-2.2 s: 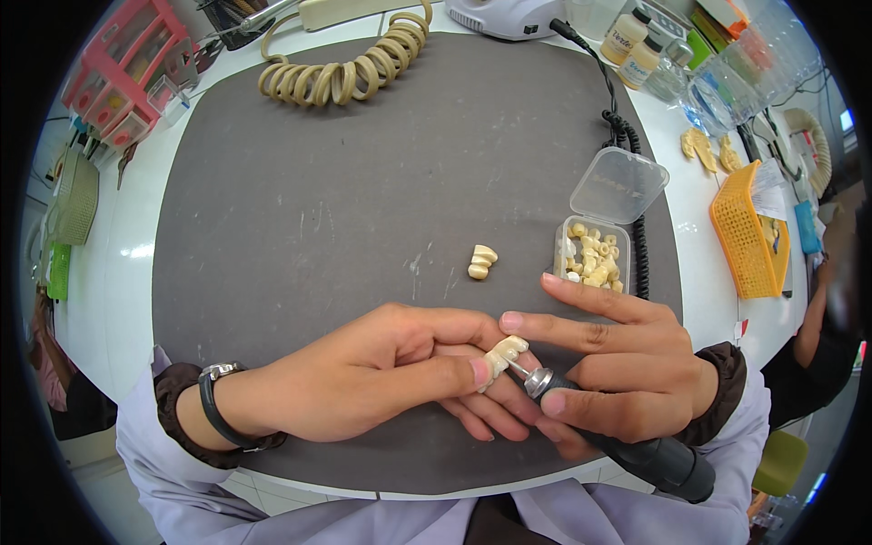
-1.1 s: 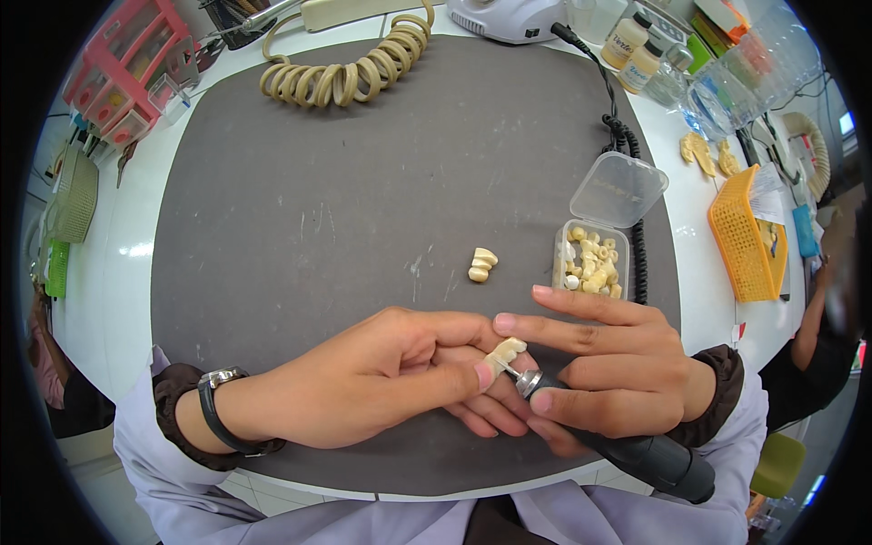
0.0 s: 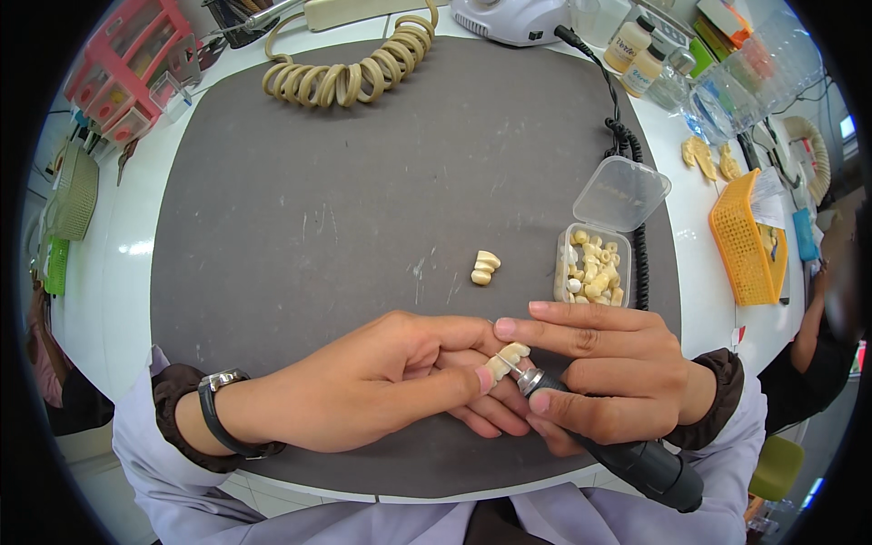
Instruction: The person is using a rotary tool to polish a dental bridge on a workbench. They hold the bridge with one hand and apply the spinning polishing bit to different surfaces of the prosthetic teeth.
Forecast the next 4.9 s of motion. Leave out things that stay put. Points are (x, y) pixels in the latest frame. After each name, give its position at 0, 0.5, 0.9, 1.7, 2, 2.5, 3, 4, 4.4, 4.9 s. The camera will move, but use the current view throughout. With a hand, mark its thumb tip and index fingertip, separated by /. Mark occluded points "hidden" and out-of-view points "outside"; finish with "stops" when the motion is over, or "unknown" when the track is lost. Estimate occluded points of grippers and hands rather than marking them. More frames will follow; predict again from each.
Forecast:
ivory dental bridge: (503, 361) (504, 360) (506, 358) (506, 358) (500, 359) (487, 342) (493, 342) (497, 359) stops
left hand: (497, 373)/(532, 362) (495, 368)/(527, 363) (494, 369)/(530, 355) (494, 366)/(528, 372) (491, 359)/(525, 375) (483, 339)/(501, 371) (485, 348)/(516, 358) (489, 358)/(525, 371) (493, 367)/(527, 363) (494, 366)/(528, 365)
right hand: (537, 393)/(546, 401) (539, 394)/(545, 397) (541, 394)/(545, 398) (543, 405)/(553, 407) (546, 407)/(552, 388) (551, 400)/(560, 374) (549, 400)/(558, 376) (539, 409)/(551, 404) (539, 406)/(548, 404) (547, 405)/(557, 411)

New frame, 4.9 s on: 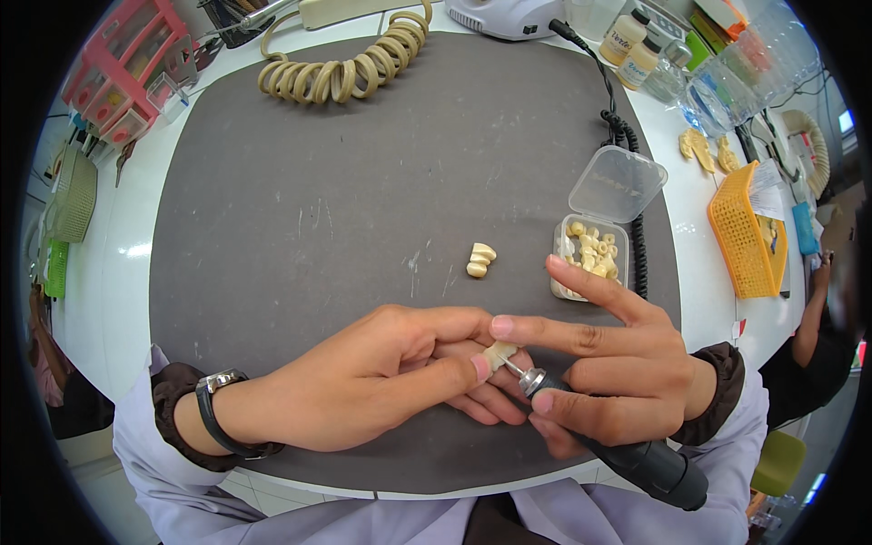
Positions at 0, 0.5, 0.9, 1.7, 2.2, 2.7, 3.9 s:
black rotary tool handpiece: (616, 448) (609, 445) (607, 447) (598, 450) (597, 449) (605, 449) (610, 448)
right hand: (545, 398)/(555, 405) (533, 409)/(543, 401) (532, 409)/(541, 400) (532, 396)/(559, 408) (531, 398)/(552, 409) (535, 398)/(547, 405) (538, 391)/(583, 407)

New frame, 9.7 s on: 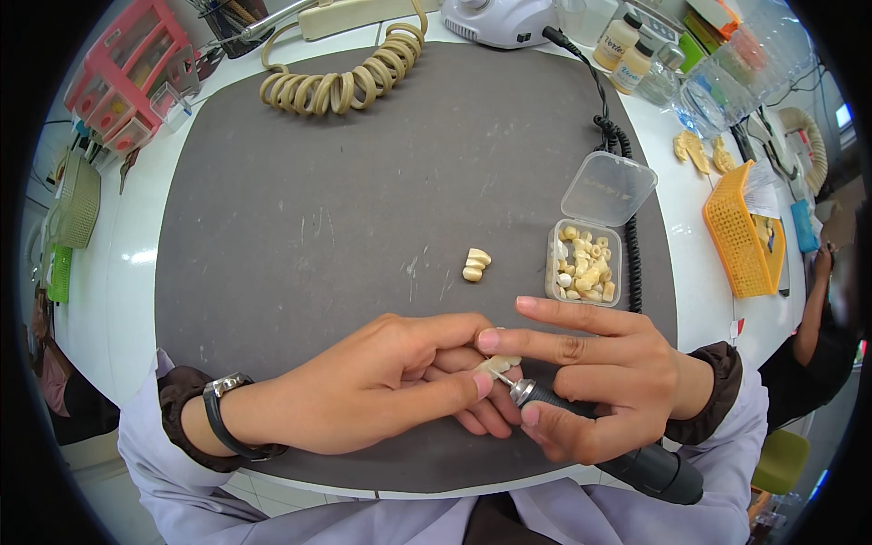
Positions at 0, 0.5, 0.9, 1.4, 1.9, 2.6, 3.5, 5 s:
black rotary tool handpiece: (609, 447) (603, 445) (604, 444) (608, 443) (601, 445) (601, 445) (643, 408) (614, 441)
left hand: (491, 373)/(513, 378) (492, 373)/(522, 373) (489, 372)/(526, 368) (488, 369)/(528, 362) (487, 368)/(526, 361) (488, 366)/(524, 361) (494, 370)/(525, 327) (501, 385)/(523, 318)
right hand: (536, 397)/(557, 418) (544, 398)/(546, 410) (548, 400)/(542, 417) (538, 405)/(536, 413) (541, 394)/(530, 414) (534, 392)/(543, 407) (570, 378)/(575, 357) (534, 400)/(540, 406)

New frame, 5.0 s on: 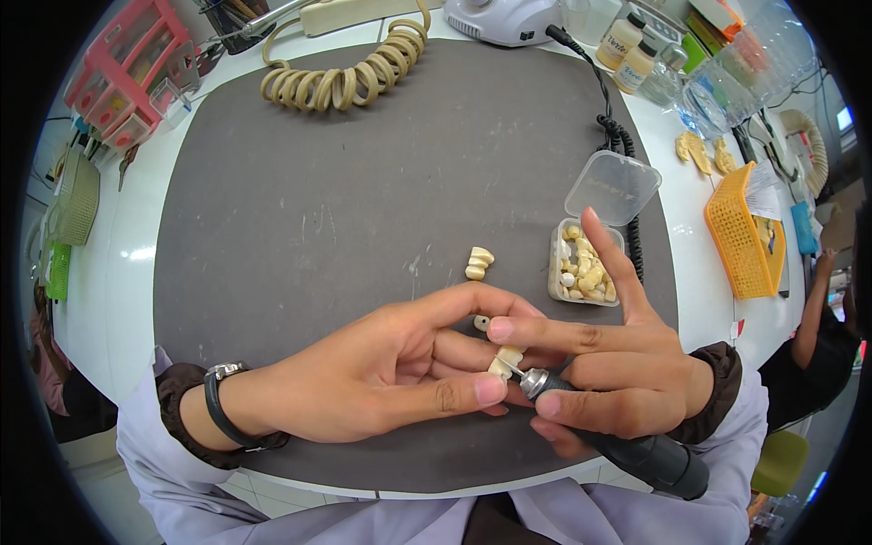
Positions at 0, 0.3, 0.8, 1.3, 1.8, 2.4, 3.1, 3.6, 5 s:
left hand: (506, 386)/(527, 318) (509, 386)/(526, 320) (509, 388)/(526, 327) (500, 391)/(519, 333) (498, 389)/(521, 329) (500, 388)/(520, 331) (501, 397)/(522, 336) stops

